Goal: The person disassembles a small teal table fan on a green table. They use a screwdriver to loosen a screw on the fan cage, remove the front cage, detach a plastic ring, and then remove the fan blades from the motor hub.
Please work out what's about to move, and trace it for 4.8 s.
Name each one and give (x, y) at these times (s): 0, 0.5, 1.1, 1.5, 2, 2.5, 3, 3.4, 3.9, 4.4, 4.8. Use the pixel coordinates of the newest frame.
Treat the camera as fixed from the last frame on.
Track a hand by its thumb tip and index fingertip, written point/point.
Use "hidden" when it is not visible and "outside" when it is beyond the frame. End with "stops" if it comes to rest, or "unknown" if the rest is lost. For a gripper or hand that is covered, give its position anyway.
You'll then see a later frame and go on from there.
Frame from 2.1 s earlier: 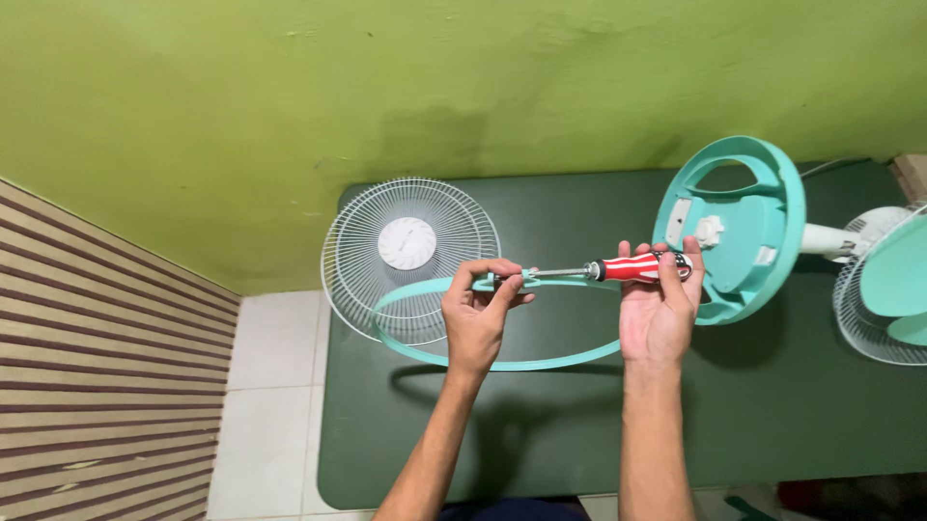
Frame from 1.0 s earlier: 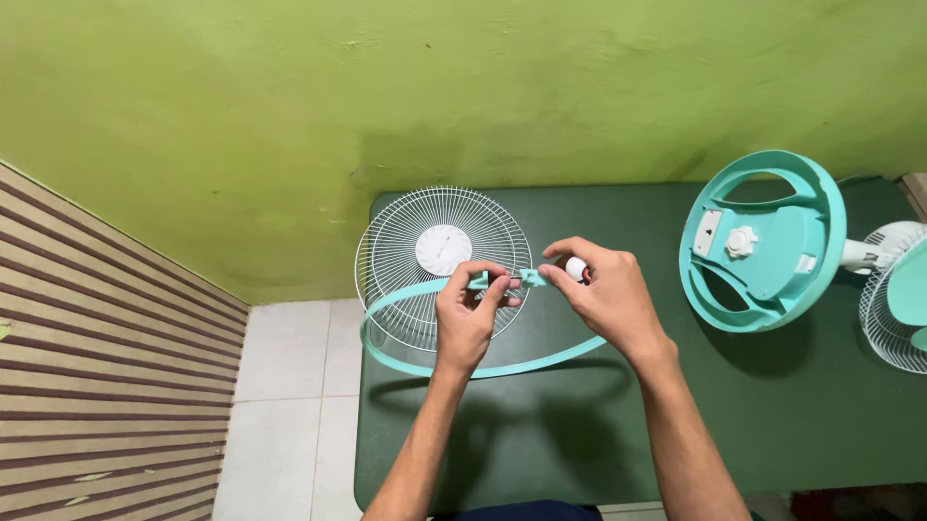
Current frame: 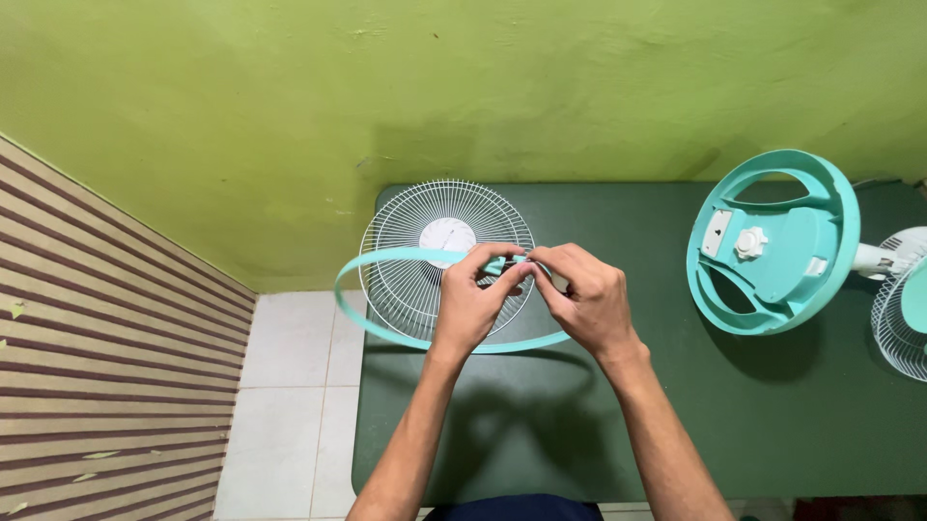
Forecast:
teal plastic ring: (463, 301) (451, 263) (470, 218) (478, 256) (463, 276) (458, 281) (450, 281) (448, 282) (450, 283) (444, 285) (442, 278)
flag-patterned screwdriver: (573, 312) (584, 338) (592, 344) (579, 324) (560, 339) (544, 352) (553, 367) (556, 348) (542, 336) (541, 339) (546, 317)
small metal screw: (527, 259) (539, 272) hidden hidden hidden hidden hidden (535, 310) hidden hidden hidden
left hand: (527, 266)/(523, 252) (409, 208)/(415, 208) (366, 179)/(397, 197) (382, 202)/(390, 215) (366, 280)/(358, 264) (372, 302)/(361, 291) (368, 312)/(358, 306) (366, 310)/(355, 305) (367, 310)/(356, 308) (363, 302)/(338, 311) (363, 305)/(341, 315)
right hand: (533, 265)/(534, 253) (549, 273)/(545, 279) (589, 283)/(580, 292) (594, 272)/(593, 278) (562, 289)/(558, 296) (537, 302)/(532, 309) (542, 313)/(540, 326) (563, 314)/(577, 307) (539, 307)/(565, 300) (549, 297)/(565, 301) (554, 298)/(566, 301)

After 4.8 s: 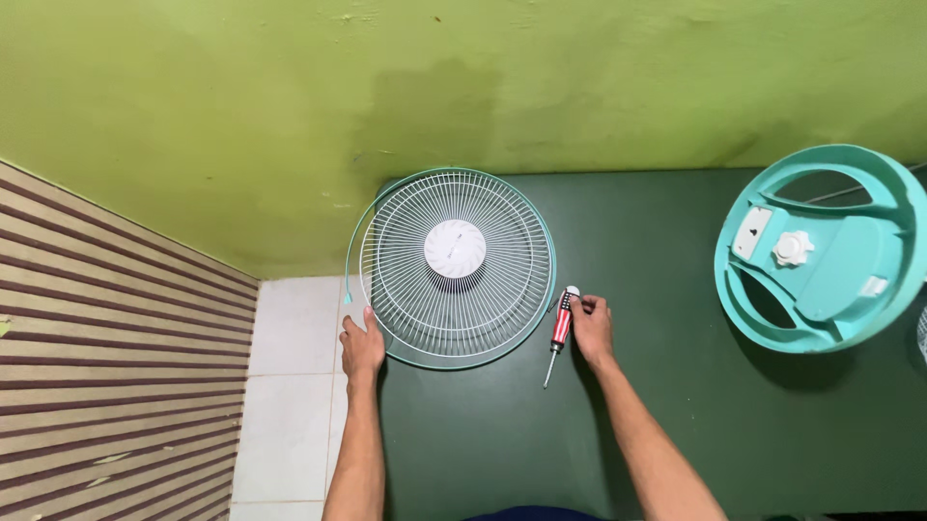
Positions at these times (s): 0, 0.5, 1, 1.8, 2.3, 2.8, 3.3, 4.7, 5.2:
teal plastic ring: (450, 268) (467, 253) stops
left hand: (369, 310)/(346, 318) (389, 316)/(379, 290) (672, 367)/(662, 387) outside outside outside outside outside outside
right hand: (574, 295)/(586, 296) (635, 316)/(641, 329) (860, 411)/(852, 414) outside outside outside outside outside outside

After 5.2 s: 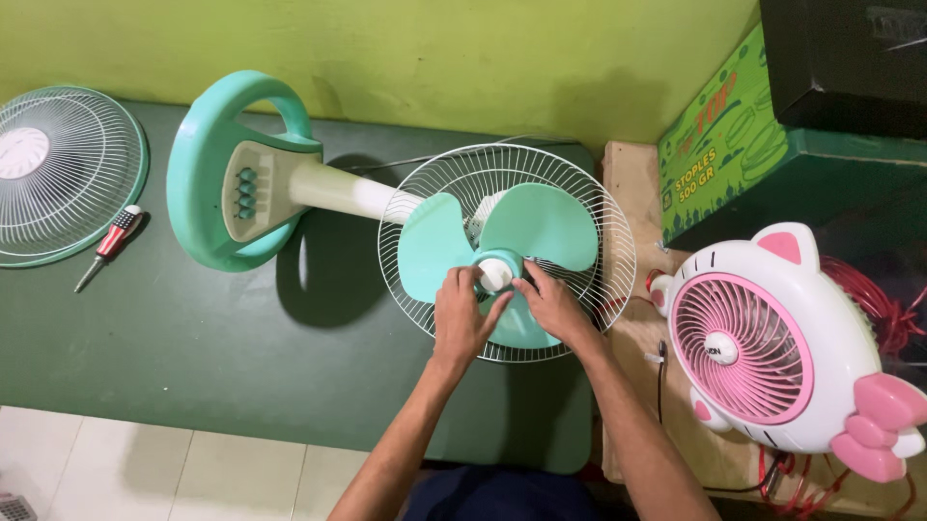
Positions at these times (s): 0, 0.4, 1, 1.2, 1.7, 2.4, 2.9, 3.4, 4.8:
left hand: (502, 295)/(479, 268) (488, 281)/(476, 275) (479, 302)/(501, 277) (487, 291)/(479, 275) (480, 284)/(474, 279) (472, 278)/(469, 269) (476, 298)/(488, 274) (488, 295)/(487, 265) (489, 315)/(492, 279)

